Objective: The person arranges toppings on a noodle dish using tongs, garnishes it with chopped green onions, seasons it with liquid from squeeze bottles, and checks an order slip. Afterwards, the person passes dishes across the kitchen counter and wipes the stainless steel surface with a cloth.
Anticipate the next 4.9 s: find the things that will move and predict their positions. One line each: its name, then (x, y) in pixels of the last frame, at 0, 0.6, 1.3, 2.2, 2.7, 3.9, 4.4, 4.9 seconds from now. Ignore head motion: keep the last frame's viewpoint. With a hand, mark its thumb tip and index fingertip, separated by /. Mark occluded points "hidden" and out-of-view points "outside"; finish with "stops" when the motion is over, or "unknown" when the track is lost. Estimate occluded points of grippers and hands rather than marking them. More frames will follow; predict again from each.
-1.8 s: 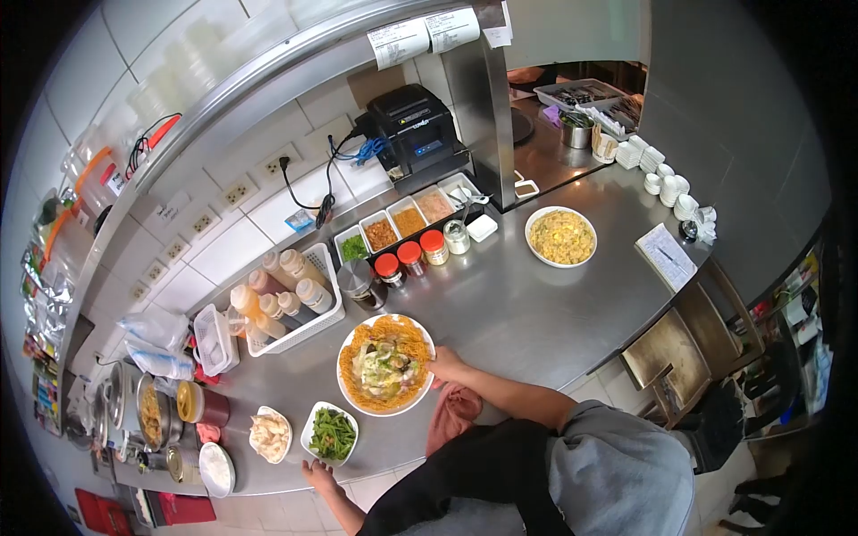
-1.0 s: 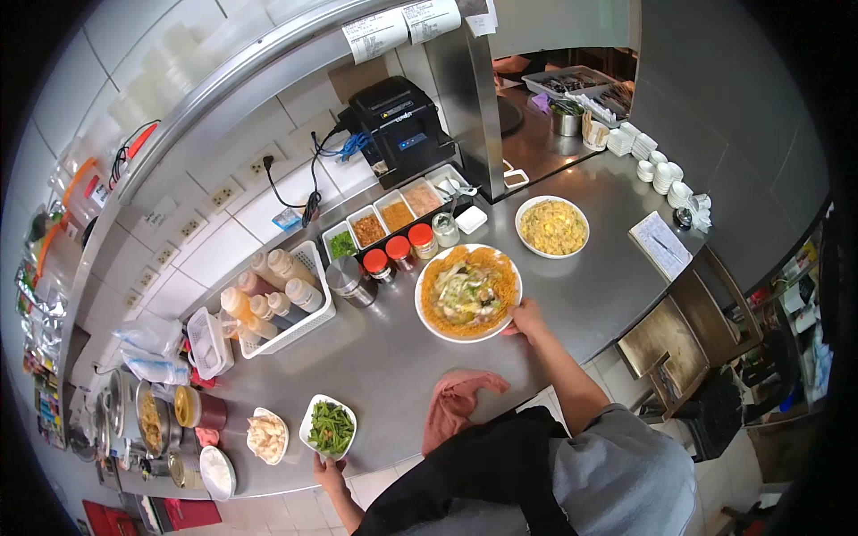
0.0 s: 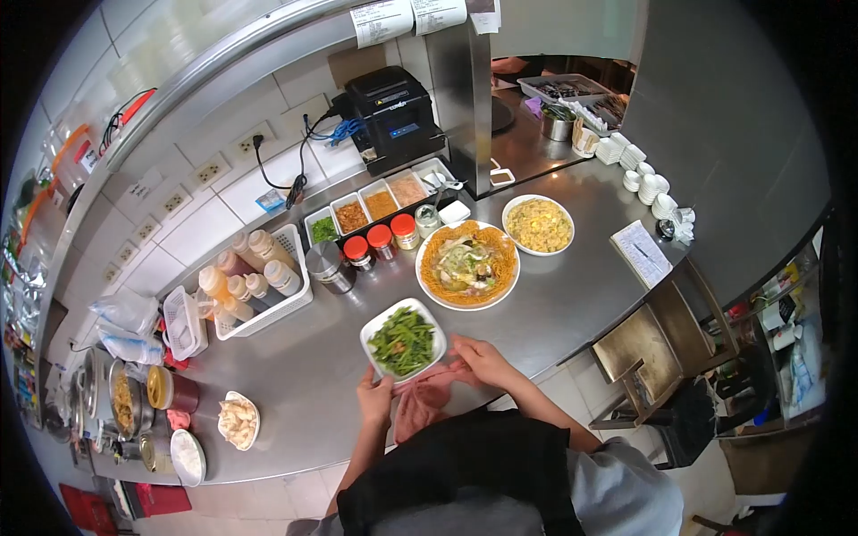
square white dish of green vegetables: (402, 342) (537, 328) (542, 288) stops
square white dish of pale sliced meat: (239, 421) (239, 421) (239, 421) (236, 419) (285, 363) (328, 338) stops
pink cloth: (424, 402) (424, 402) (373, 366) (324, 386) stops
printed order slip: (440, 13) (440, 13) (440, 13) (440, 13) (440, 13) (441, 339) stops
left hand: (389, 378)/(375, 362) (500, 359)/(495, 333) (399, 368)/(394, 345) (243, 413)/(240, 412) (289, 392)/(287, 377) (441, 352)/(431, 332) (449, 368)/(444, 347) (450, 370)/(444, 347)
right hand: (459, 346)/(451, 336) (566, 351)/(558, 345) (575, 271)/(587, 260) (538, 269)/(543, 245) (504, 127)/(501, 108) (462, 348)/(465, 337) (473, 364)/(465, 358) (492, 342)/(482, 334)

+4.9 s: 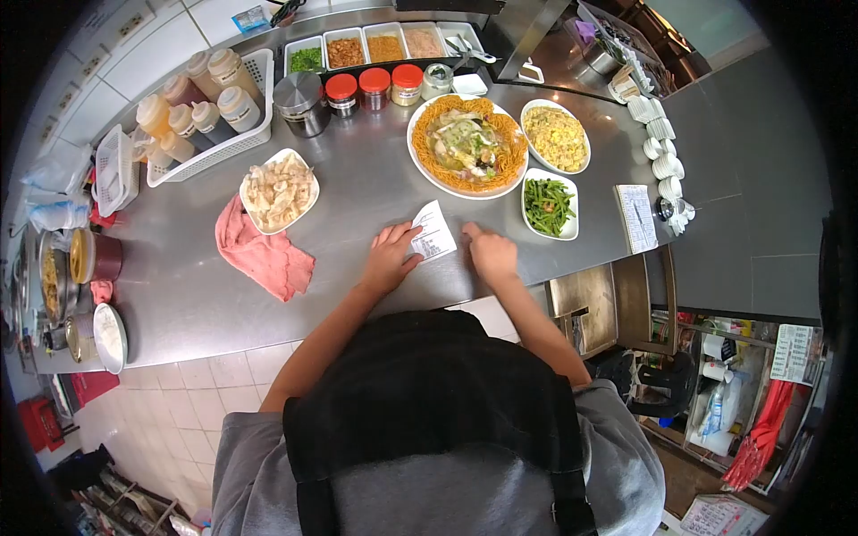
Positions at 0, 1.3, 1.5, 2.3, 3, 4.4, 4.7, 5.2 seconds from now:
right hand: (474, 242)/(466, 228) (471, 258)/(463, 241) (439, 277)/(433, 257) (430, 270)/(419, 253) (441, 271)/(430, 257) (523, 377)/(522, 372) (553, 339)/(548, 331) (601, 257)/(599, 251)

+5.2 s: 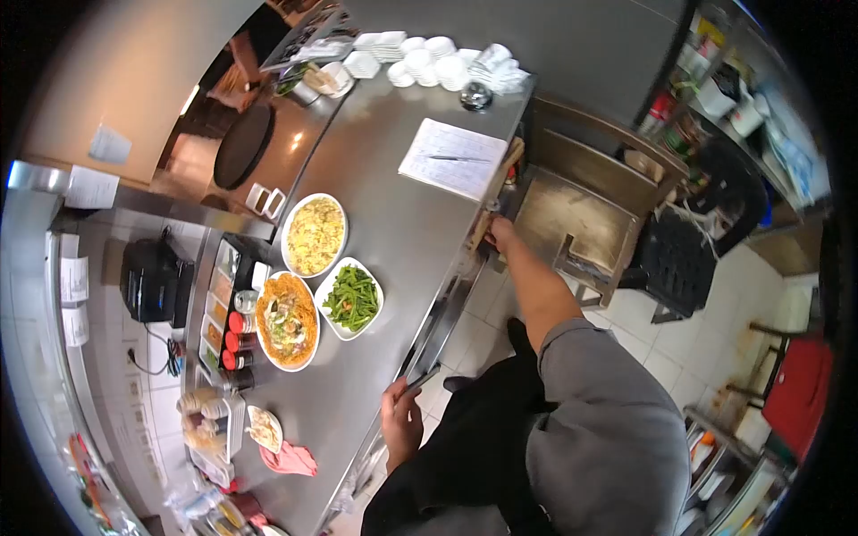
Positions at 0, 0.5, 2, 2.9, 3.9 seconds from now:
square white dish of green vegetables: (350, 299) (350, 299) (350, 299) (257, 223) (136, 165)
small wooden clip: hidden (479, 213) (225, 283) (174, 208) (145, 152)
left hand: (411, 402)/(418, 392) (381, 404)/(385, 395) (343, 354)/(336, 348) (299, 286)/(298, 284) (315, 337)/(321, 336)
right hand: (488, 218)/(482, 214) (517, 214)/(515, 207) (297, 279)/(297, 273) (316, 193)/(318, 200) (280, 154)/(287, 158)

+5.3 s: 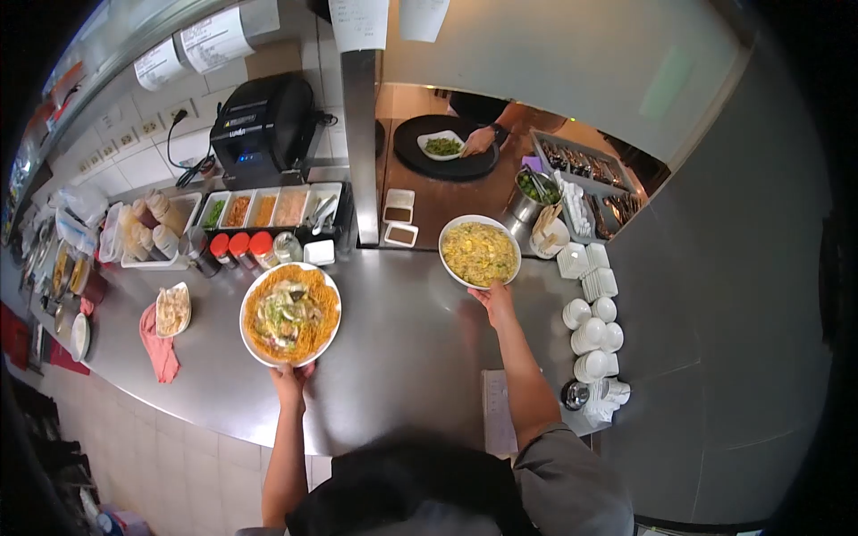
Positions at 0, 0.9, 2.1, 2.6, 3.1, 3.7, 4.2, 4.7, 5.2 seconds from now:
large white plate of crispy noodles: (290, 315) (293, 323) (452, 286) (470, 220) (449, 203) stops
pink cloth: (158, 348) (158, 348) (158, 348) (158, 348) (158, 348) (153, 345) (187, 376) (255, 394) (257, 392)
round white bowl of fried rice: (479, 252) (477, 153) stops
left hand: (287, 361)/(279, 352) (289, 365)/(286, 365) (415, 319)/(408, 312) (437, 243)/(434, 242) (385, 355)/(385, 359) (168, 360)/(171, 360) (188, 375)/(186, 371) (215, 374)/(214, 366) (163, 325)/(169, 325)
right hand: (492, 276)/(484, 273) (376, 343)/(370, 343) (491, 321)/(486, 313) (498, 249)/(496, 248) (453, 292)/(459, 283) (277, 361)/(276, 354) (277, 395)/(279, 387) (255, 379)/(254, 371) (324, 393)/(323, 382)

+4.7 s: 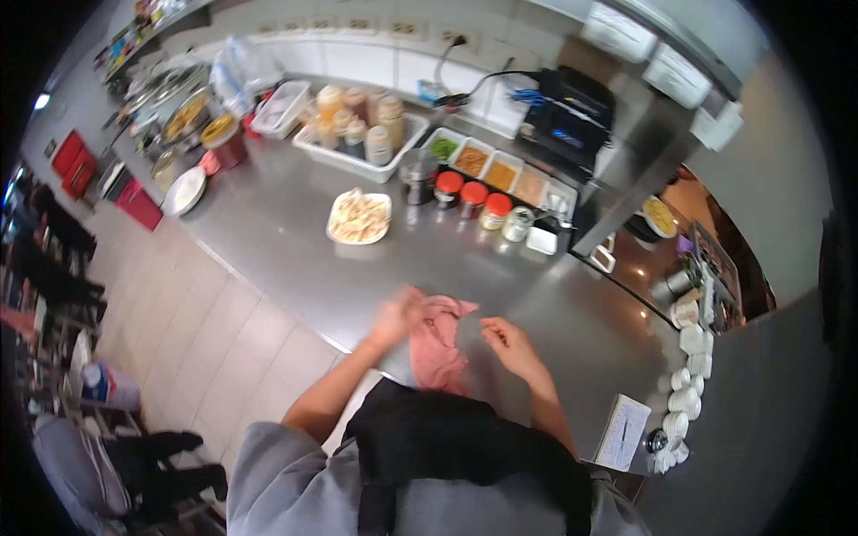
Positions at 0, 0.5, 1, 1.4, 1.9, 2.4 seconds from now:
square white dish of pale sliced meat: (359, 217) (363, 215) (436, 251) (473, 253) stops
pink cloth: (438, 343) (438, 341) (438, 341) (444, 356) (401, 330) (463, 389)
left hand: (419, 309)/(418, 300) (337, 227)/(342, 230) (404, 260)/(398, 255) (453, 317)/(455, 305) (400, 293)/(406, 282) (485, 375)/(510, 360)
right hand: (488, 334)/(485, 324) (540, 368)/(538, 358) (659, 210)/(655, 192) (704, 129)/(698, 111) (697, 152)/(707, 131) (520, 352)/(517, 341)

